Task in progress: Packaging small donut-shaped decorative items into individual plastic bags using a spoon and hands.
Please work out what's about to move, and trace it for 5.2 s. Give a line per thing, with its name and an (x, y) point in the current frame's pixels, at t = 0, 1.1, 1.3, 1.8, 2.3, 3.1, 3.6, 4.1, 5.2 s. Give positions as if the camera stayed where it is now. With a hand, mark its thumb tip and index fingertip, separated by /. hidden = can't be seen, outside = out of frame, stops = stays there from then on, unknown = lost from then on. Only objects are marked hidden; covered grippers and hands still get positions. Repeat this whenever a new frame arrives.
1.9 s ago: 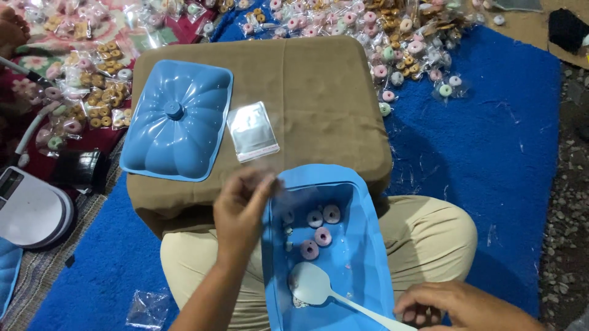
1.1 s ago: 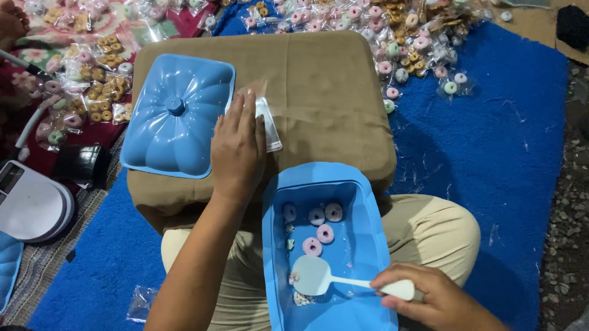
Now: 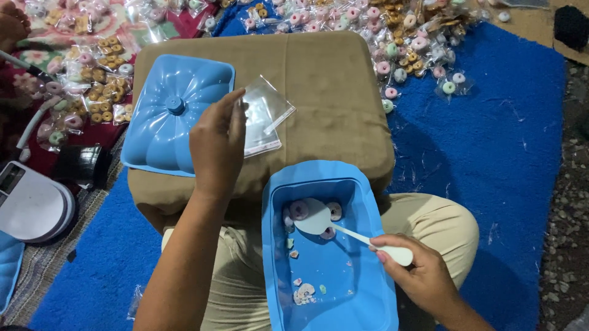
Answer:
white plastic spoon: (335, 227) (370, 222) (369, 221) (378, 222) (382, 225) (380, 236) (381, 240) (384, 230) (387, 227)
pink donut ornament: (299, 211) (321, 201) (321, 201) (325, 199) (335, 208) (332, 219) (333, 224) (335, 211) (331, 219)
small clear plastic bag: hidden (284, 155) (294, 157) (302, 173) (312, 173) (314, 177) (301, 184) (299, 207) (312, 217)
left hand: (239, 108)/(243, 92) (291, 178)/(287, 175) (297, 185)/(293, 185) (294, 184)/(299, 186) (309, 200)/(304, 183) (306, 193)/(298, 193) (299, 195)/(291, 193) (308, 210)/(297, 204) (307, 220)/(314, 215)
right hand: (381, 256)/(374, 241) (464, 254)/(451, 242) (463, 255)/(450, 243) (479, 260)/(465, 247) (488, 260)/(472, 248) (484, 272)/(469, 259) (484, 279)/(470, 266) (485, 275)/(473, 260) (488, 322)/(462, 294)

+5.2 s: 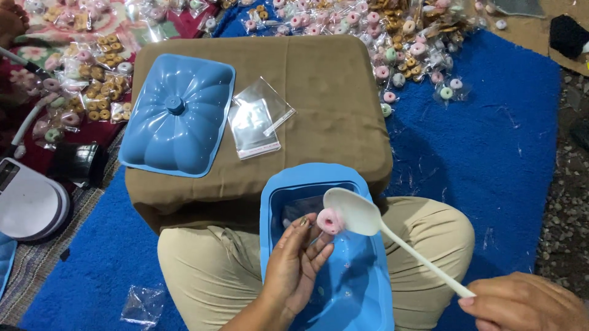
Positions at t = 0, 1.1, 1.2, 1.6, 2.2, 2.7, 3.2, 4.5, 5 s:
white plastic spoon: (386, 230) (385, 222) (350, 245) (338, 280) stops
pink donut ornament: (329, 221) (273, 210) (275, 208) (327, 225) (337, 236) (331, 245) (337, 250) (325, 247) (329, 245)
small clear plastic bag: (311, 219) (295, 206) (295, 208) (343, 228) (343, 220) (332, 229) (335, 228) (322, 224) (327, 224)
left hand: (305, 222)/(313, 216) (283, 213)/(281, 201) (284, 213)/(283, 199) (331, 230)/(337, 216) (327, 244)/(328, 228) (315, 234)/(319, 224) (323, 237)/(323, 218) (297, 229)/(299, 205) (305, 229)/(306, 203)
right hand: (483, 325)/(458, 297) (465, 280)/(453, 268) (406, 294)/(398, 278) (394, 255)/(386, 230) (351, 237)/(346, 227) (355, 234)/(352, 220) (334, 223)/(335, 213) (429, 184)/(427, 178) (406, 190)/(404, 184)

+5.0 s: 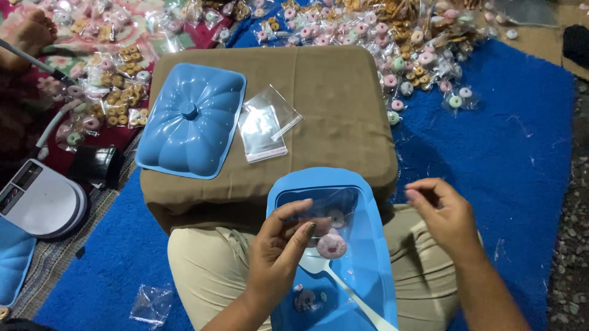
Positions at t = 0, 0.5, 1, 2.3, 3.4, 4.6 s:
pink donut ornament: (331, 246) (337, 250) (343, 258) (355, 264) (433, 132) hidden
small clear plastic bag: (329, 225) (333, 231) (339, 240) (355, 258) (433, 132) hidden
small clear plastic bag: (272, 113) (272, 113) (272, 113) (272, 113) (272, 119) (273, 248)
left hand: (309, 230)/(310, 205) (318, 244)/(307, 199) (320, 249)/(325, 219) (335, 270)/(336, 250) (272, 141)/(271, 139) (284, 267)/(287, 254)
right hand: (410, 196)/(408, 191) (353, 237)/(356, 232) (362, 245)/(361, 232) (396, 254)/(366, 239) (432, 129)/(432, 110) (367, 287)/(346, 268)

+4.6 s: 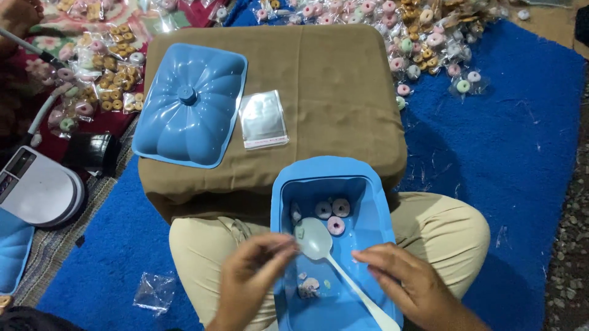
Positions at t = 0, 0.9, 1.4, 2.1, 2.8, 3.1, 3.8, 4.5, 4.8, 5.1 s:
white plastic spoon: (332, 262) (365, 232) (359, 232) (334, 224) (380, 236) (382, 240) (395, 233) (342, 282) (343, 290) (343, 290)
lavender donut ornament: (295, 212) (295, 212) (295, 212) (298, 209) (327, 234) (325, 239) (336, 245) (312, 218) (326, 239) (339, 243)
small clear plastic bag: (281, 241) (248, 226) (246, 224) (249, 229) (303, 257) (307, 256) (330, 239) (312, 210) (325, 224) (347, 232)
left hand: (290, 257)/(293, 245) (230, 234)/(221, 221) (225, 234)/(222, 217) (241, 237)/(231, 213) (305, 249)/(306, 211) (310, 249)/(310, 204) (321, 233)/(315, 187) (293, 209)/(289, 175) (316, 213)/(323, 169) (342, 212)/(361, 187)
right hand: (374, 278)/(352, 258) (389, 285)/(381, 274) (374, 276)/(369, 273) (377, 256)/(362, 249) (487, 242)/(462, 249) (493, 265)/(460, 270) outside/(485, 315) outside/(371, 307) (385, 249)/(368, 233) (340, 245)/(330, 207)

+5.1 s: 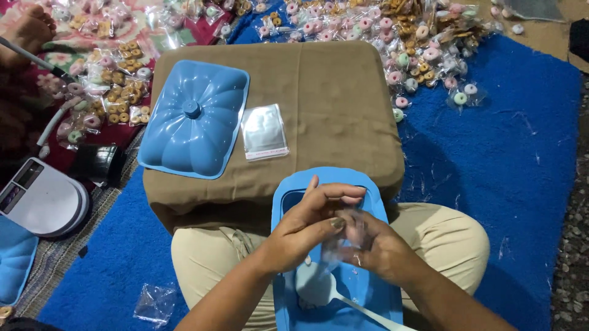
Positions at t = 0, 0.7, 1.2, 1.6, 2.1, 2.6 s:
lavender donut ornament: (337, 250) (349, 247) (348, 262) (341, 269) (322, 248) (333, 254)
small clear plastic bag: (342, 237) (350, 228) (347, 242) (342, 254) (319, 227) (333, 233)
left hand: (339, 219)/(357, 195) (336, 238)/(341, 223) (332, 246)/(335, 222) (334, 257)/(339, 234) (294, 237)/(290, 209) (307, 241)/(312, 217)
right hand: (338, 253)/(329, 215) (361, 242)/(362, 242) (348, 232)/(349, 223) (364, 230)/(364, 224) (446, 207)/(446, 210) (390, 241)/(387, 226)

